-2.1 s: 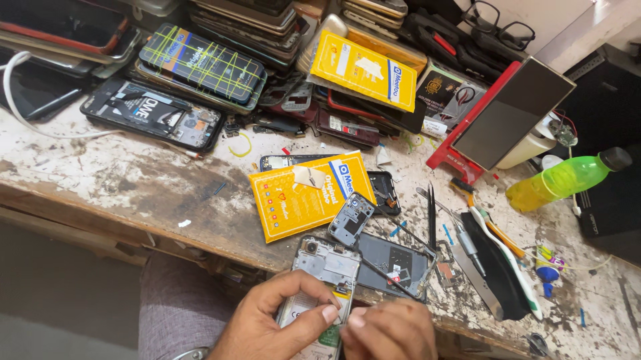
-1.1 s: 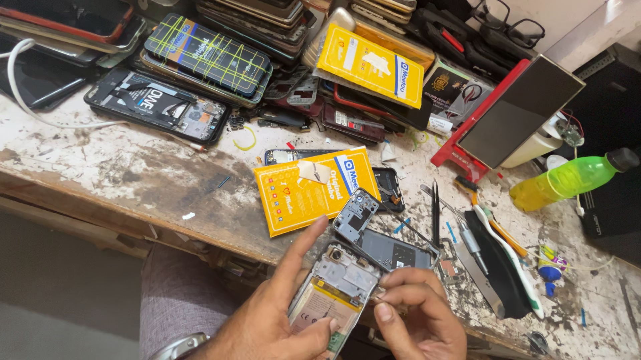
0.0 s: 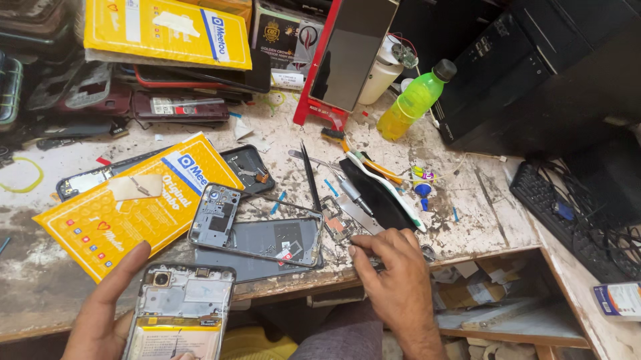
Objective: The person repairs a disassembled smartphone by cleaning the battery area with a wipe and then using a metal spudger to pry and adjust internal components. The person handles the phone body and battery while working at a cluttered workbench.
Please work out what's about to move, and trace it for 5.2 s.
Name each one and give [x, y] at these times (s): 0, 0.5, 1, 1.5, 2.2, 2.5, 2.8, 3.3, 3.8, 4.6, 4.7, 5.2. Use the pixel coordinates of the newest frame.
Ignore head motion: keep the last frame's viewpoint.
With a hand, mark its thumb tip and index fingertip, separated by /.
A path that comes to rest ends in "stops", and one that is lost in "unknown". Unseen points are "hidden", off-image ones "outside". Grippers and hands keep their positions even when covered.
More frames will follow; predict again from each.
opened smartphone body with yellow-edged battery: [180, 330] [187, 310] [189, 280] [182, 342] [82, 334] [41, 341] [49, 344] [57, 340] [61, 333] [73, 330] [85, 338] [83, 349]
black tweezers: [311, 178] [311, 178] [306, 145] [295, 179] [278, 230] [250, 252] [239, 280] [243, 278] [250, 277] [238, 275] stops
left hand: [149, 302]/[142, 250] [155, 293]/[171, 276] [184, 302]/[183, 267] outside/[188, 272] outside [48, 326]/[54, 253] [59, 327]/[71, 253] [70, 322]/[80, 253] [81, 315]/[85, 250] [85, 318]/[86, 250] [96, 327]/[94, 262] [115, 348]/[118, 296]
right hand: [354, 250]/[357, 241] [328, 181]/[336, 171] [301, 135]/[310, 116] [257, 226]/[251, 201] [221, 254]/[229, 235] [234, 285]/[216, 257] [206, 310]/[207, 290] [208, 305]/[212, 288] [206, 300]/[212, 288] [213, 302]/[219, 288] [229, 304]/[231, 295] [231, 318]/[230, 309]

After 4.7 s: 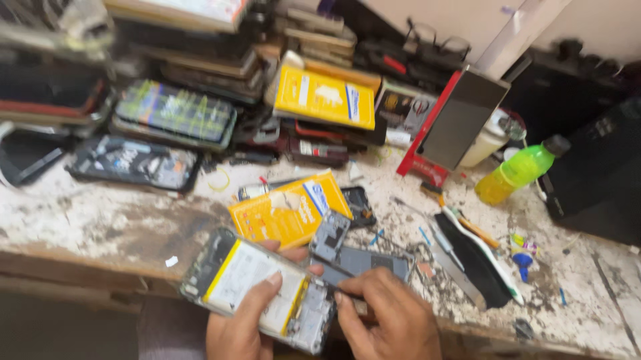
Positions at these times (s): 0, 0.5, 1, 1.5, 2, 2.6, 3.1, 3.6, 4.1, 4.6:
opened smartphone body with yellow-edged battery: [259, 290] [256, 298] [253, 306] [253, 278] [253, 277] [246, 277] stops
black tweezers: [348, 292] [348, 289] [348, 286] [349, 283] [347, 282] [338, 281] [344, 282] [344, 284] [338, 285] [335, 293]
left hand: [270, 284]/[270, 243] [266, 309]/[269, 274] [262, 290]/[264, 253] [267, 269]/[268, 229] [268, 268]/[269, 231] [263, 267]/[267, 233] [260, 267]/[265, 233] [258, 267]/[264, 233] stops
right hand: [349, 303]/[353, 295] [335, 324]/[336, 316] [336, 300]/[340, 290] [340, 289]/[348, 278] [339, 288]/[344, 276] [335, 287]/[337, 276] [330, 286]/[329, 274] [331, 286]/[330, 277] [333, 288]/[331, 278] [335, 304]/[331, 291]

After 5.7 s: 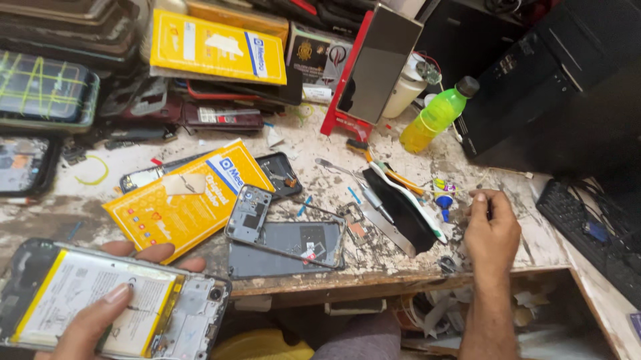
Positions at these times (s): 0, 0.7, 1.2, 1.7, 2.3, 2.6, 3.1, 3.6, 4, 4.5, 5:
opened smartphone body with yellow-edged battery: [112, 305] [114, 332] [211, 323] [264, 344] [250, 316] [259, 315] [273, 301] [276, 294] [276, 294] [272, 295] [272, 286]
small thin white adhesive strip: hidden hidden hidden hidden hidden hidden hidden [307, 285] [294, 301] [293, 293] [286, 296]
left hand: [117, 294]/[123, 249] [126, 313]/[131, 261] [207, 310]/[240, 283] [229, 359]/[247, 344] [235, 334]/[239, 295] [246, 327]/[248, 287] [263, 318]/[252, 266] [272, 306]/[278, 294] [278, 310]/[276, 300] [272, 302]/[274, 297] [278, 310]/[278, 301]
right hand: [478, 198]/[475, 193] [399, 274]/[396, 270] [295, 354]/[292, 333] [315, 345]/[308, 326] [370, 264]/[376, 262] [363, 262]/[369, 259] [370, 266]/[372, 267] [320, 290]/[317, 292] [305, 302]/[305, 303] [303, 307]/[304, 290] [291, 313]/[290, 302]

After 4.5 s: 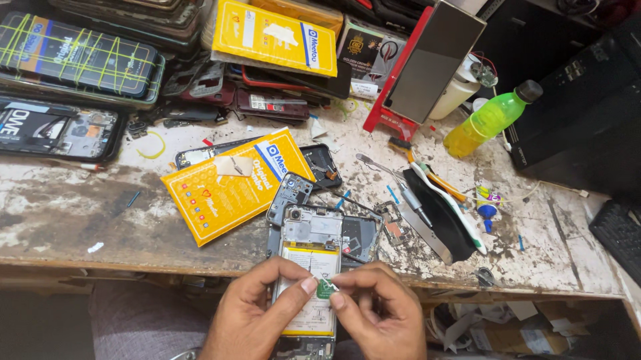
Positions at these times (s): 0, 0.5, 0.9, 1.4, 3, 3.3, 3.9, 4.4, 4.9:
small thin white adhesive strip: [329, 284] [321, 287] [316, 289] [322, 292] [328, 298] stops
right hand: [337, 300]/[340, 283] [328, 305]/[329, 293] [323, 300]/[332, 288] [333, 307]/[345, 280] [333, 305]/[344, 303] stops

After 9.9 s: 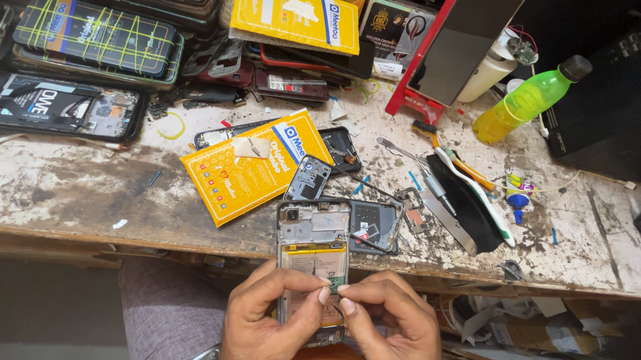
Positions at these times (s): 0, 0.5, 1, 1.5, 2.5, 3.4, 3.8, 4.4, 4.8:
opened smartphone body with yellow-edged battery: [312, 274] [313, 275] [312, 274] [312, 275] [311, 276] [318, 292] [320, 296] [306, 278] [300, 273]
left hand: [321, 297]/[319, 288] [320, 298]/[319, 289] [320, 298]/[319, 289] [321, 298]/[318, 291] [318, 293]/[316, 286] [324, 305]/[329, 295] [321, 317]/[321, 308] [307, 290]/[307, 285] [302, 287]/[301, 280]
right hand: [347, 302]/[345, 290] [347, 302]/[345, 288] [346, 303]/[344, 289] [345, 304]/[343, 290] [362, 296]/[355, 285] [345, 293]/[346, 287] [357, 290]/[356, 287] unknown

